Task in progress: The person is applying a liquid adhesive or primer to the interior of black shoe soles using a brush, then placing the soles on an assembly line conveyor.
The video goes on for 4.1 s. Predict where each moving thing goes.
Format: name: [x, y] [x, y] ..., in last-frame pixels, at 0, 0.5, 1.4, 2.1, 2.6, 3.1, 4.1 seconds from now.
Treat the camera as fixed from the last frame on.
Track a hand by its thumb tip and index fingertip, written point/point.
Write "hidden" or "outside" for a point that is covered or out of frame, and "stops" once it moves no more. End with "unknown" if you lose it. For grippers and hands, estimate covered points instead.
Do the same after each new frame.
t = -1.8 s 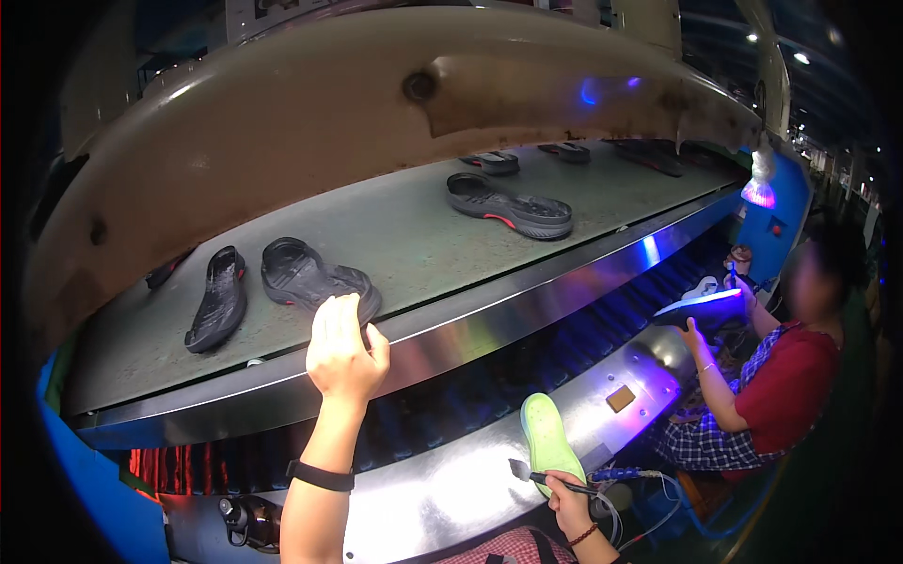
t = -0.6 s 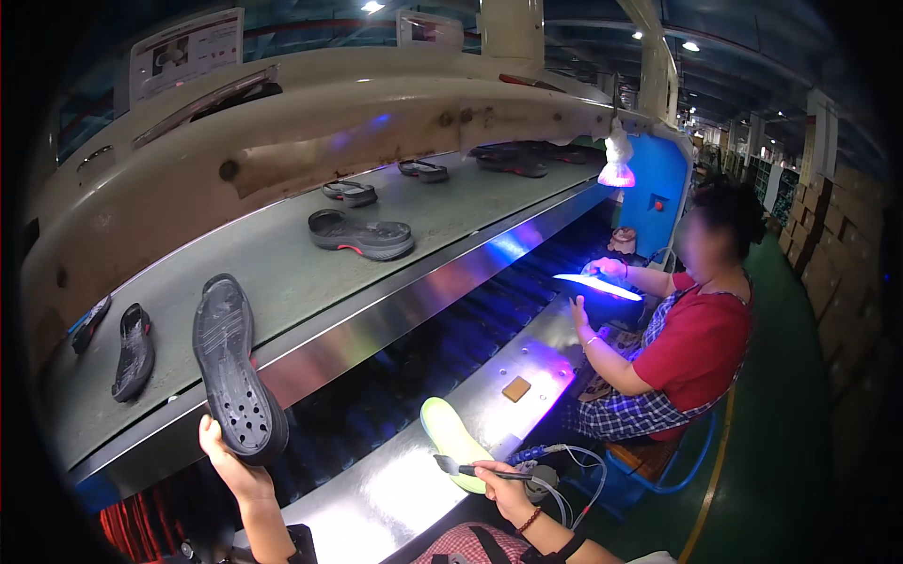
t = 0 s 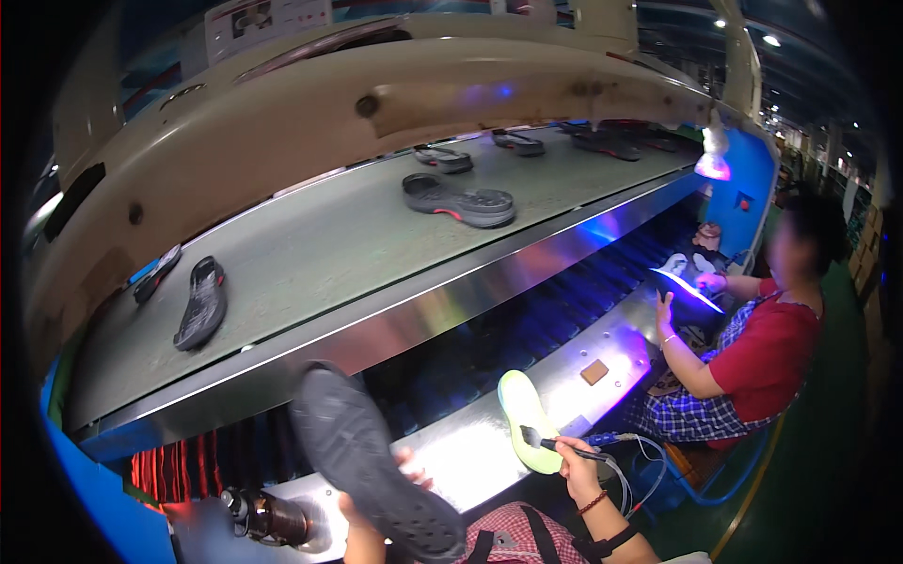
black shoe sole with red accent: [370, 465] [418, 494] [428, 493] [434, 486] [433, 485] [413, 470] hidden
black-handled glue brush with tube: [556, 446] [507, 464] [440, 457] [440, 442] [434, 440] [442, 503] [471, 522]
left hand: [351, 500]/[404, 458] [402, 508]/[432, 483] [371, 482]/[431, 463] [380, 478]/[439, 459] [379, 477]/[433, 458] [369, 475]/[407, 456] unknown
right hand: [558, 446]/[557, 442] [518, 464]/[509, 457] [444, 456]/[438, 446] [441, 443]/[436, 435] [430, 443]/[427, 435] [431, 506]/[426, 492] [464, 530]/[458, 523]

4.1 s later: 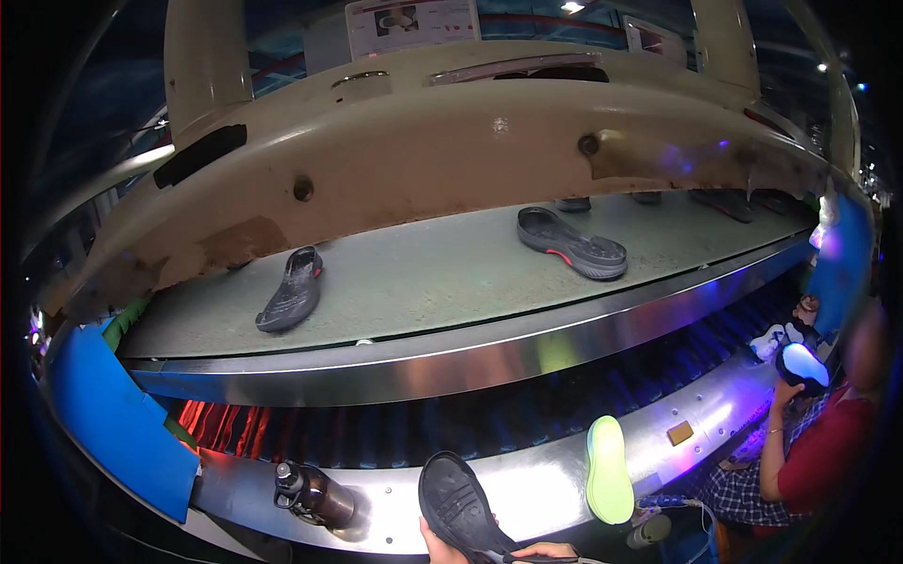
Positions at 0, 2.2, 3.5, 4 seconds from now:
black-handled glue brush with tube: [529, 558] [551, 557] hidden [548, 549]
right hand: outside/[516, 557] outside [548, 540]/[540, 531] [543, 557]/[538, 546]

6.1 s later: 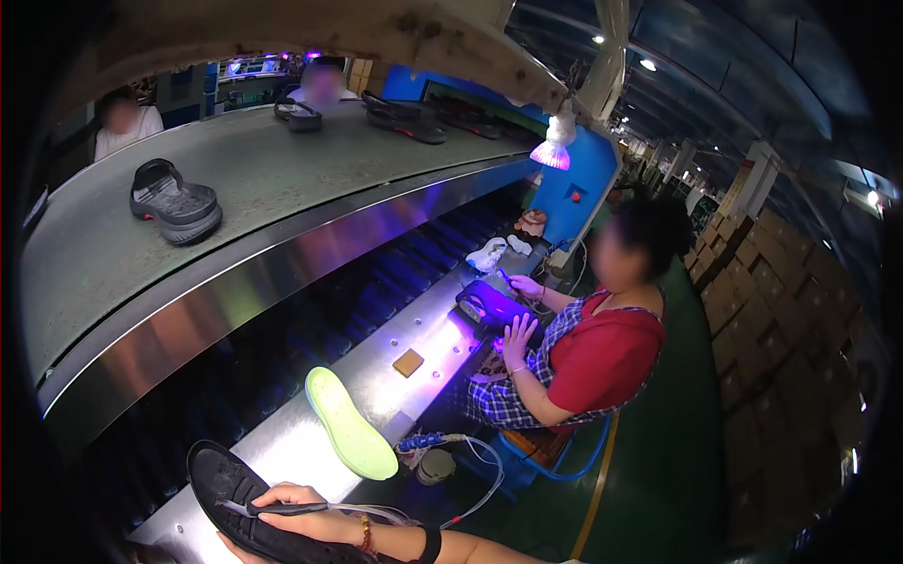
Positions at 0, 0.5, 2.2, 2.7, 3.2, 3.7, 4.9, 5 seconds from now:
black shoe sole with red accent: hidden hidden [242, 518] [219, 515] [206, 516] [193, 518] [184, 518] [178, 507]
black-handled glue brush with tube: [275, 509] [277, 514] [296, 528] [302, 531] [322, 548] [331, 538] [344, 534] [338, 527]
right hand: [266, 517]/[255, 505] [270, 522]/[258, 508] [303, 554]/[285, 540] [304, 546]/[288, 530] [325, 561]/[306, 552] [334, 555]/[317, 545] [361, 548]/[341, 540] [349, 537]/[330, 528]

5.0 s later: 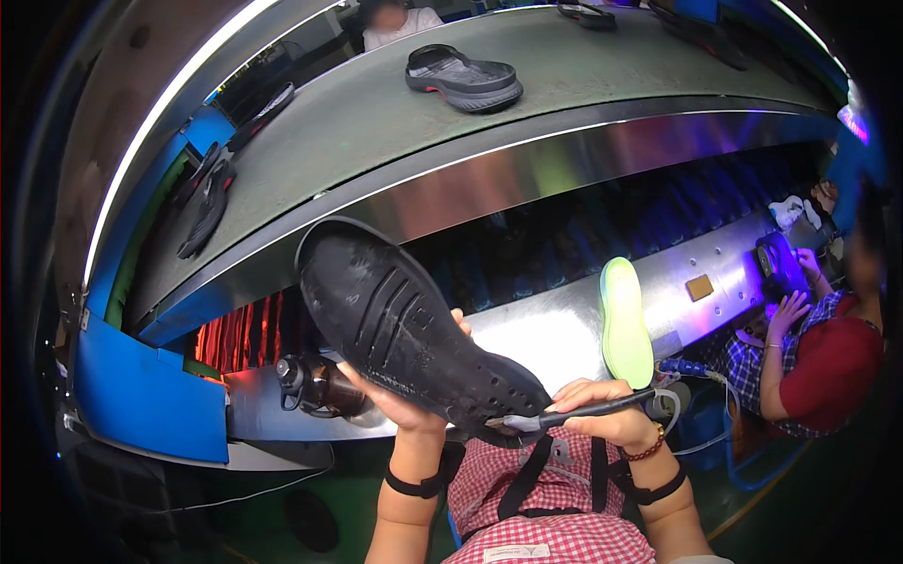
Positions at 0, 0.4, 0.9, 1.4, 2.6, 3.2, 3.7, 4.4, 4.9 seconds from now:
black shoe sole with red accent: [415, 338] [475, 293] [539, 348] [535, 405] [484, 396] [497, 408] [465, 387] [486, 413] [449, 386]
black-handled glue brush with tube: [567, 415] [541, 444] [561, 450] [571, 444] [571, 414] [533, 368] [513, 443] [517, 392] [514, 457]
left hand: [337, 370]/[421, 304] [428, 397]/[484, 346] [475, 409]/[519, 366] [477, 426]/[525, 399] [375, 392]/[441, 390] [439, 364]/[505, 350] [403, 365]/[478, 348] [404, 380]/[487, 354] [372, 383]/[460, 337]
right hand: [569, 429]/[560, 412] [538, 453]/[526, 436] [561, 465]/[538, 461] [571, 457]/[547, 452] [572, 433]/[560, 414] [521, 373]/[516, 363] [501, 444]/[497, 430] [504, 413]/[496, 396] [508, 459]/[498, 442]

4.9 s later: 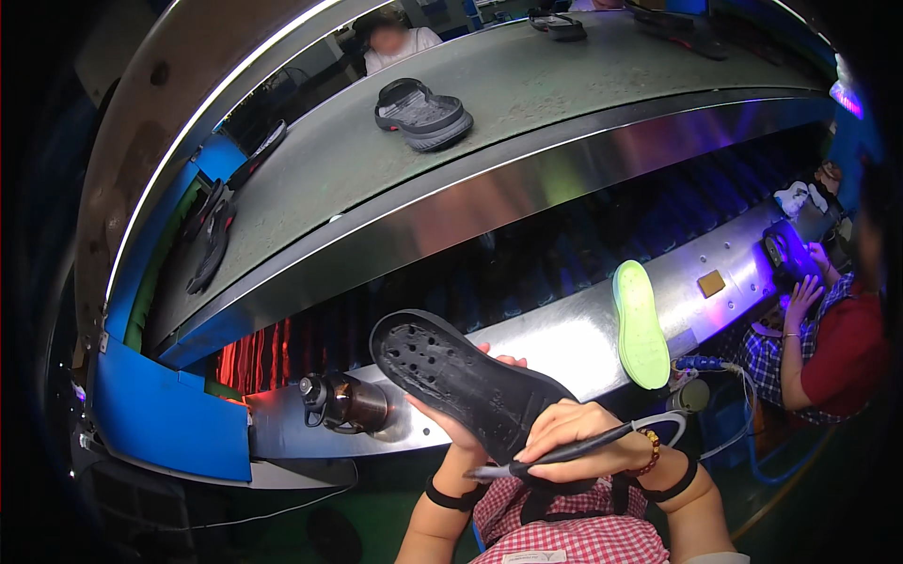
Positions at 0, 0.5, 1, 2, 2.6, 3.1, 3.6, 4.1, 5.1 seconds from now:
black shoe sole with red accent: [477, 395] [449, 391] [443, 387] [443, 382] [448, 325] [508, 322] [556, 373] [547, 409] [529, 419]
black-handled glue brush with tube: [545, 458] [556, 436] [585, 436] [594, 425] [557, 433] [568, 455] [577, 458] [610, 457] [633, 408]
left hand: [401, 396]/[486, 347] [367, 407]/[437, 335] [354, 407]/[421, 330] [352, 401]/[424, 328] [420, 422]/[493, 353] [438, 402]/[509, 358] [495, 407]/[538, 397] [509, 425]/[542, 417] [468, 450]/[505, 432]
right hand: [539, 460]/[528, 444] [553, 454]/[543, 438] [575, 457]/[565, 442] [598, 436]/[585, 425] [555, 442]/[543, 430] [564, 468]/[546, 457] [577, 471]/[556, 466] [597, 465]/[577, 465] [632, 421]/[607, 422]

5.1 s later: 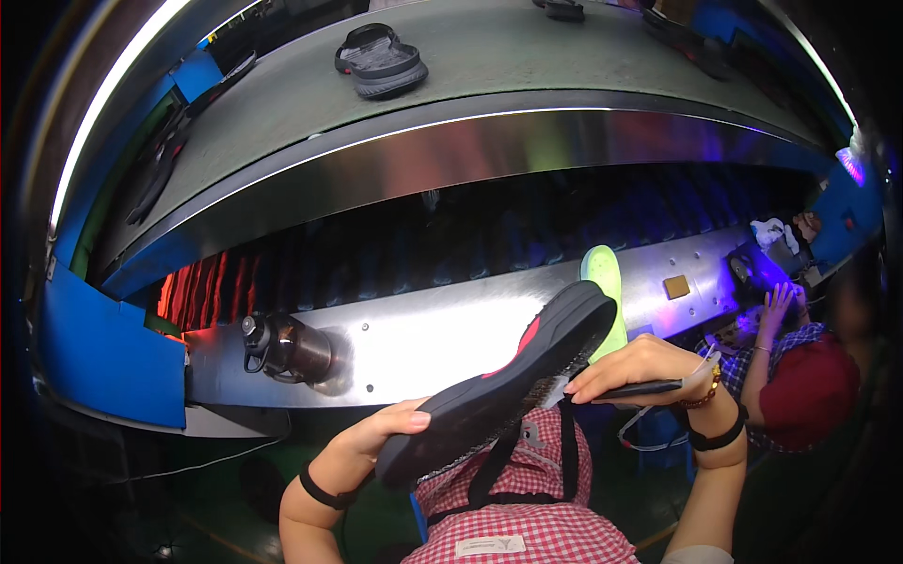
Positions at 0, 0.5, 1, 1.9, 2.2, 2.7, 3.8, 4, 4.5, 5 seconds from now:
black shoe sole with red accent: [504, 388] [497, 376] [496, 348] [467, 329] [474, 327] [427, 292] [236, 109] stops
black shoe sole with red accent: [381, 62] [381, 62] [381, 62] [381, 62] [381, 62] [381, 62] [329, 128] [342, 136] [461, 352] [487, 367]
black-handled glue brush with tube: [607, 391] [615, 364] [557, 352] [507, 427] [515, 386] [647, 360] [620, 332] [615, 325] [591, 337] [531, 342]
left hand: [426, 416]/[461, 400] [421, 404]/[454, 394] [438, 366]/[484, 360] [424, 356]/[459, 348] [426, 354]/[468, 344] [336, 362]/[401, 327] [309, 173]/[291, 167] [328, 211]/[343, 181] [444, 371]/[494, 349] [415, 356]/[500, 338]
right hand: [603, 405]/[579, 402] [619, 385]/[601, 358] [549, 357]/[543, 342] [504, 426]/[492, 408] [514, 394]/[509, 379] [687, 344]/[660, 354] [628, 335]/[612, 326] [626, 334]/[626, 320] [592, 345]/[592, 329] [533, 344]/[524, 331]

